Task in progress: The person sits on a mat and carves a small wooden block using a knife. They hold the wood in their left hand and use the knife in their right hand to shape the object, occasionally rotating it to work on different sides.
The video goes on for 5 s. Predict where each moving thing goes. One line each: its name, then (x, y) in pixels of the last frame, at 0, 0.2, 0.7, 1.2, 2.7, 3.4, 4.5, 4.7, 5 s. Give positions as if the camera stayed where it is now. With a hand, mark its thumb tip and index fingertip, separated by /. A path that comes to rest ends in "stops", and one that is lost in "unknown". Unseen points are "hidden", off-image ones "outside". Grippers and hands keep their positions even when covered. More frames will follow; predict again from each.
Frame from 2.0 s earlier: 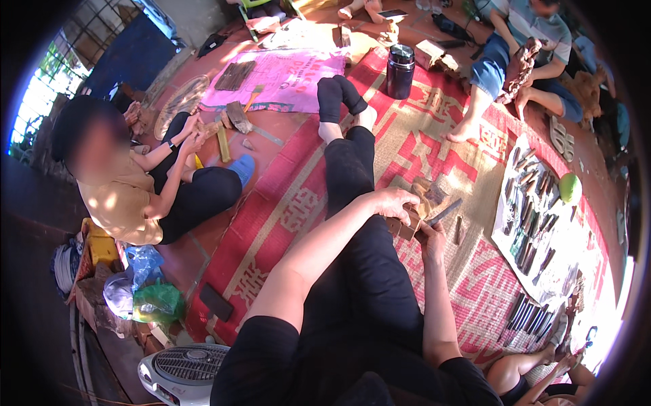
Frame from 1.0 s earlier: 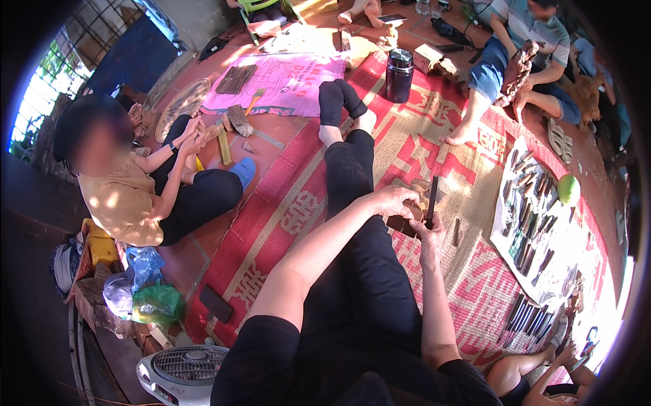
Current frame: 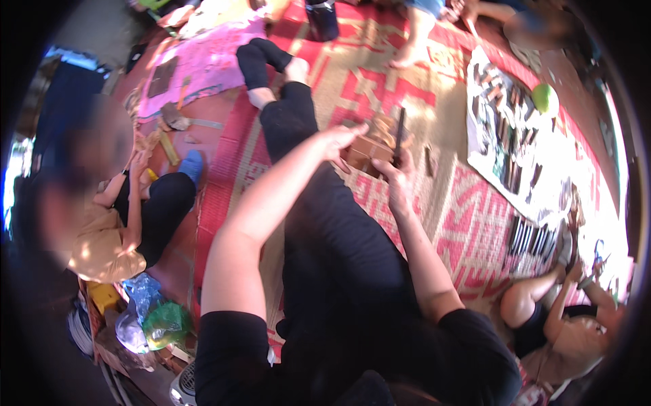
wooden carving with square base: (373, 145) (370, 152) (371, 148) (369, 146) (359, 140) (361, 145) (360, 153) (364, 153) (367, 155)
flat metal carving knife: (399, 137) (386, 145) (419, 156) (423, 161) (418, 165) (432, 169) (424, 171) stops
left hand: (369, 124)/(366, 145) (371, 131)/(368, 154) (367, 151)/(362, 154) (366, 145)/(362, 152) (362, 123)/(365, 138) (367, 130)/(366, 136) (371, 143)/(370, 140) (378, 147)/(375, 140) (384, 150)/(381, 137)
right hand: (378, 161)/(388, 152) (368, 174)/(377, 161) (409, 165)/(407, 167) (413, 171)/(413, 171) (410, 175)/(410, 175) (422, 171)/(417, 167) (413, 170)/(406, 170) (416, 173)/(413, 173) (407, 177)/(409, 172)

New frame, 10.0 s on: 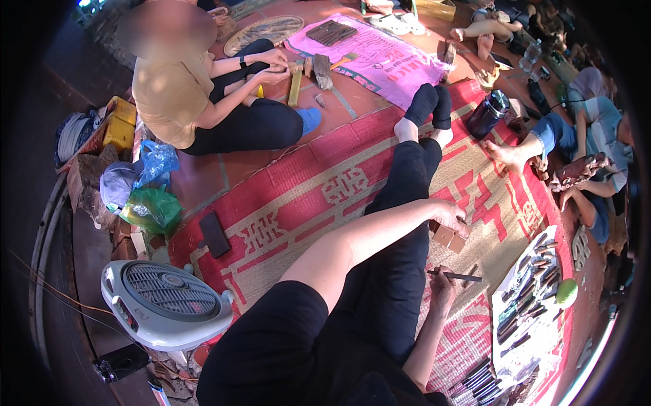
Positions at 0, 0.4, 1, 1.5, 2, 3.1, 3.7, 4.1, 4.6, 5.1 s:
wooden carving with square base: (450, 234) (450, 234) (447, 232) (446, 229) (444, 225) (442, 207) (451, 228) (444, 224) (447, 240) (448, 237)
flat metal carving knife: (456, 276) (455, 275) (456, 273) (460, 280) (454, 280) (470, 259) (475, 277) (472, 279) (466, 257) (460, 262)
left hand: (466, 238)/(458, 227) (466, 239)/(458, 227) (462, 236)/(463, 226) (460, 224)/(457, 222) (469, 209)/(449, 208) (459, 169)/(445, 178) (470, 187)/(457, 199) (467, 190)/(450, 199) (469, 234)/(464, 225) (470, 219)/(464, 219)
right hand: (442, 272)/(443, 268) (441, 271)/(441, 267) (448, 268)/(443, 265) (452, 273)/(445, 270) (441, 274)/(441, 272) (453, 252)/(454, 251) (461, 266)/(463, 267) (458, 267)/(459, 268) (448, 253)/(450, 253) (443, 255)/(444, 255)

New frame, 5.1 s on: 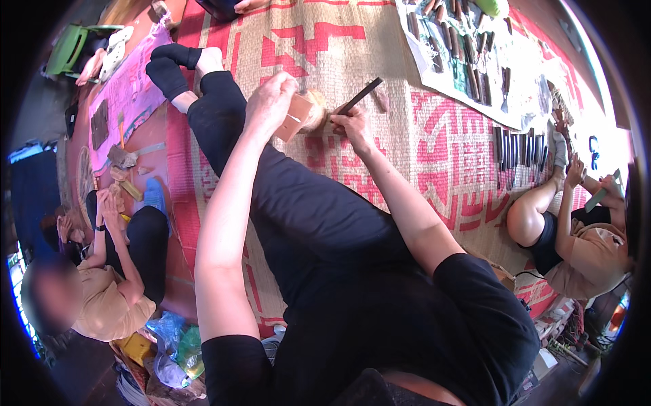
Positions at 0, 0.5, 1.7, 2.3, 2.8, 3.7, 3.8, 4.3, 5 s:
wooden carving with square base: (301, 114) (293, 115) (290, 104) (290, 106) (295, 107) (298, 110) stops
flat metal carving knife: (356, 99) (371, 98) (369, 87) (353, 85) (364, 83) stops
left hand: (291, 78)/(292, 83) (280, 71)/(280, 95) (257, 72)/(263, 90) (257, 72)/(263, 90) (265, 73)/(268, 92) (274, 74)/(275, 96) (275, 74)/(276, 97) (283, 74)/(281, 97) (283, 75)/(280, 97)
right hand: (335, 116)/(335, 114) (347, 112)/(347, 111) (340, 92)/(342, 90) (329, 91)/(333, 88) (336, 90)/(339, 87) stops

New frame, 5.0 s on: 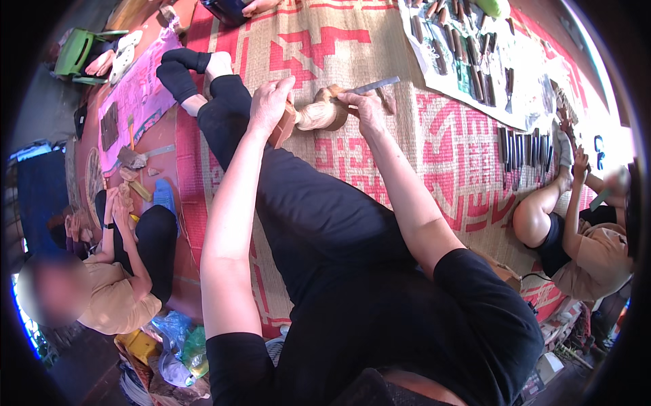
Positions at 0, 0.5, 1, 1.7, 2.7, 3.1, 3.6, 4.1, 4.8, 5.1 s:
flat metal carving knife: (367, 88) (371, 87) (373, 88) (375, 88) (252, 62) (404, 89) (373, 86) (377, 88) (368, 87) (372, 84)
left hand: (291, 78)/(288, 100) (295, 79)/(291, 100) (296, 79)/(292, 100) (305, 81)/(299, 99) (310, 79)/(306, 86) (301, 77)/(298, 99) (300, 78)/(296, 100) (303, 83)/(297, 101) (303, 83)/(296, 102) (308, 85)/(300, 103)
right hand: (345, 95)/(346, 92) (346, 92)/(349, 90) (349, 91)/(351, 90) (351, 92)/(353, 90) (240, 100)/(238, 89) (379, 95)/(383, 91) (347, 96)/(354, 92) (349, 94)/(353, 90) stops

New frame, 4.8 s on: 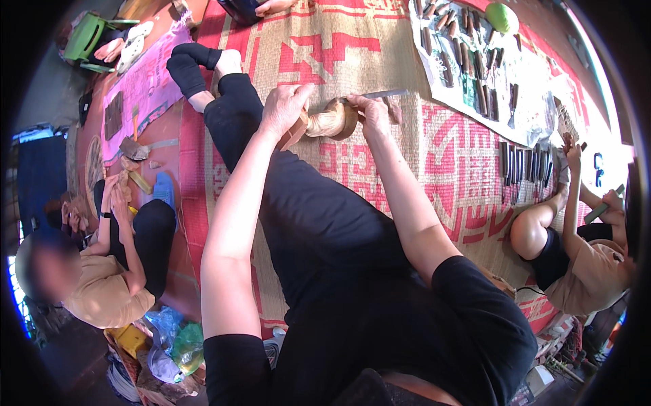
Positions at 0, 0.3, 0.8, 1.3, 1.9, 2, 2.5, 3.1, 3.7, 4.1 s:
flat metal carving knife: (375, 95) (379, 93) (375, 97) (382, 96) (387, 100) (386, 99) (395, 103) (386, 98) (376, 94) (386, 96)
right hand: (355, 97)/(357, 95) (358, 96)/(359, 95) (354, 100)/(354, 99) (362, 100)/(361, 99) (359, 105)/(359, 104) (360, 106)/(359, 103) (367, 105)/(366, 103) (357, 104)/(354, 102) (348, 105)/(354, 104) (363, 104)/(368, 106)

